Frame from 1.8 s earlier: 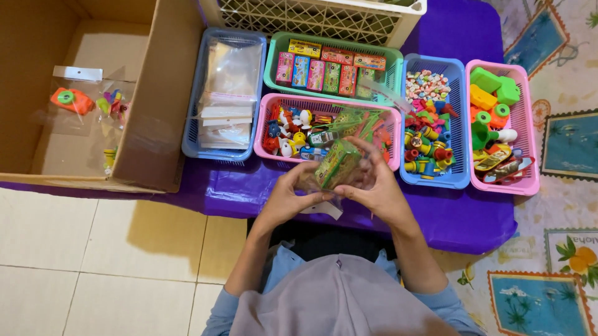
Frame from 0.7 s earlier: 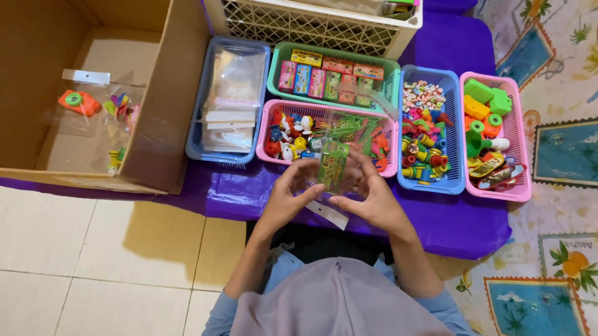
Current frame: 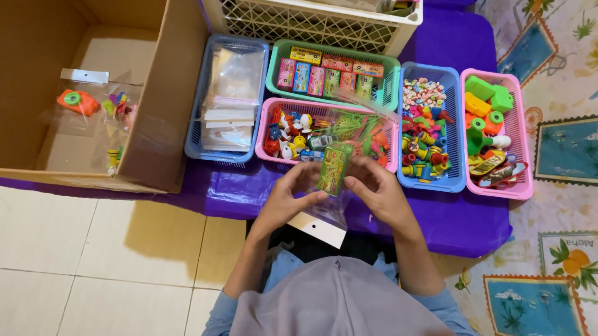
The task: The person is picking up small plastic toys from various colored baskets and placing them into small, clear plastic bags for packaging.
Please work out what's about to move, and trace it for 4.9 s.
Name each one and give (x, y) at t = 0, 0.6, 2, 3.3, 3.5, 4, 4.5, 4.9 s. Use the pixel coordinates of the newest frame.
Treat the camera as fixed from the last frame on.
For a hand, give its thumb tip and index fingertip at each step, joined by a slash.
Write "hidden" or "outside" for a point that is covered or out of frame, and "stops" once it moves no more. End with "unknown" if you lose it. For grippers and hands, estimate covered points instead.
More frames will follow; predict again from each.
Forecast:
clear bag with green toy box: (335, 171) (328, 185) (325, 209) (320, 199) (317, 199) (322, 201) stops
left hand: (332, 195)/(325, 162) (324, 184)/(320, 153) (334, 172)/(326, 162) (328, 168)/(326, 160) (324, 161)/(324, 157) (335, 163)/(336, 157) stops
right hand: (347, 181)/(347, 161) (351, 173)/(346, 161) (319, 195)/(328, 153) (352, 155)/(360, 135) (353, 151)/(354, 148) (344, 161)/(341, 159) (345, 159)/(345, 158) (341, 159)/(342, 164)

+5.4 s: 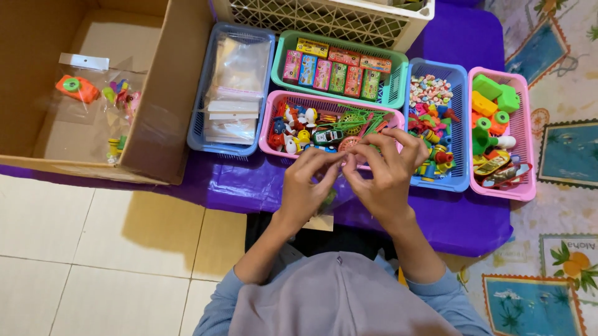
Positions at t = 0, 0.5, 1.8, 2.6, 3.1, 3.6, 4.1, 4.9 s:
clear bag with green toy box: (330, 197) (331, 198) (296, 172) (300, 170) (307, 172) (331, 197) (331, 193) (336, 190)
thin clear adhesive backing strip: hidden (360, 154) (357, 172) (362, 183) (362, 187) (362, 187) hidden hidden
left hand: (340, 163)/(346, 153) (340, 159)/(344, 153) (273, 138)/(273, 133) (273, 143)/(274, 139) (281, 145)/(283, 139) (311, 153)/(318, 149) (307, 147)/(310, 141) (339, 208)/(332, 143)
right hand: (355, 152)/(355, 153) (373, 151)/(375, 151) (377, 171)/(378, 170) (384, 184)/(387, 186) (388, 185)/(392, 189) (374, 183)/(378, 144) (354, 163)/(358, 153) (362, 162)/(363, 159)

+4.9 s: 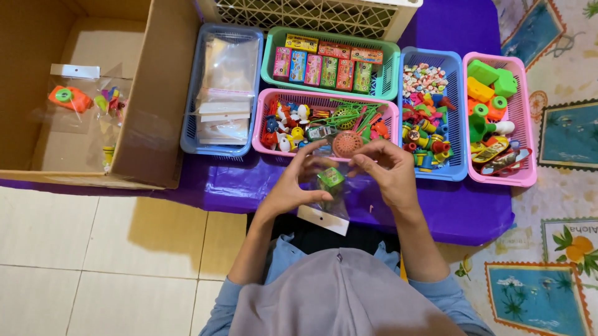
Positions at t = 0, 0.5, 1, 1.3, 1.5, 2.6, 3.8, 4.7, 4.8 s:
left hand: (334, 204)/(324, 138) (339, 198)/(336, 148) (321, 145)/(322, 133) (315, 141)/(314, 133) (315, 143)/(315, 136) (316, 158)/(321, 156) (314, 160)/(322, 161) (314, 162)/(320, 166) (312, 165)/(319, 168)
right hand: (354, 156)/(356, 152) (361, 152)/(362, 147) (351, 155)/(349, 151) (361, 148)/(355, 140) (360, 149)/(357, 136) (368, 166)/(359, 166) (372, 166)/(361, 172) (373, 168)/(361, 175) (376, 171)/(360, 176)

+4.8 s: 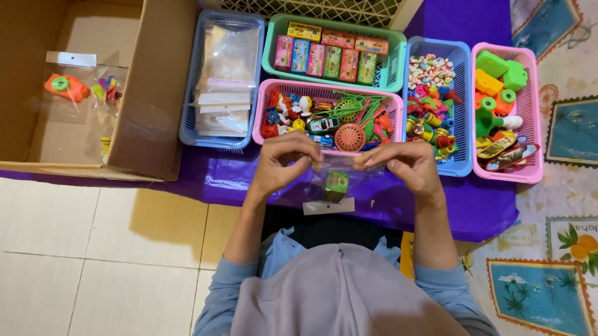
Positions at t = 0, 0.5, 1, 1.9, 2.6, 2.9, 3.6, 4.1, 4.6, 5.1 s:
clear bag with green toy box: (335, 185) (334, 185) (334, 184) (335, 183) (330, 185) (332, 188) (343, 179) (341, 185) (347, 169) (350, 156)
left hand: (315, 156)/(321, 160) (322, 163)/(322, 156) (317, 153)/(319, 145) (336, 167)/(337, 163) (307, 155)/(316, 154) (307, 152)/(316, 148) (335, 155)/(333, 153) (345, 189)/(342, 165) (331, 191)/(333, 163) (338, 182)/(332, 142)
right hand: (380, 163)/(364, 169) (361, 168)/(361, 163) (362, 156)/(357, 150) (342, 168)/(345, 168) (348, 157)/(336, 156) (356, 152)/(342, 150) (388, 145)/(383, 123) (367, 151)/(369, 150) (412, 127)/(417, 117) (346, 182)/(360, 123)

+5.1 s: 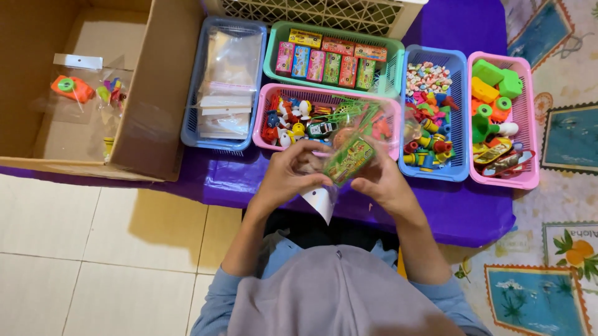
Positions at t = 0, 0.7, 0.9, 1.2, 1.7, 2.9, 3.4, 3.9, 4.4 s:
clear bag with green toy box: (349, 161) (351, 157) (342, 153) (320, 156) (283, 134) (223, 55) (161, 52) stops
left hand: (335, 183)/(329, 145) (324, 186)/(320, 150) (311, 188)/(308, 148) (292, 176)/(285, 139) (243, 147)/(230, 122) (183, 114)/(192, 101) (183, 106)/(195, 94) (210, 93)/(216, 83) (222, 90)/(220, 78)
right hand: (343, 184)/(357, 127) (327, 179)/(341, 128) (316, 184)/(327, 130) (289, 196)/(290, 124) (236, 157)/(236, 79) (149, 45)/outside outside (240, 84)/(226, 81) (274, 95)/(268, 84)

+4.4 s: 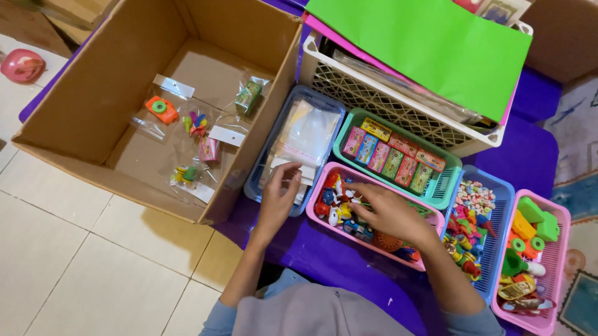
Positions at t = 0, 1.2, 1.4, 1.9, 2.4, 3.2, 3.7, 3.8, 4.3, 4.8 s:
empty clear bag with white header: hidden hidden hidden hidden (296, 147) (297, 150) (296, 153) (297, 155) (293, 178) (289, 213)
left hand: (299, 175)/(300, 163) (281, 182)/(282, 168) (284, 182)/(275, 160) (288, 166)/(284, 169) (286, 170)/(284, 164) (279, 164)/(288, 161) (274, 161)/(286, 162) (273, 161)/(286, 163) (278, 166)/(286, 162) (285, 193)/(286, 176)
right hand: (349, 204)/(343, 186) (307, 187)/(302, 172) (308, 177)/(304, 161) (303, 179)/(302, 172) (300, 168)/(300, 172) (299, 172)/(298, 174) (300, 181)/(298, 181) (302, 186)/(298, 183) (308, 209)/(293, 203) (302, 245)/(291, 240)

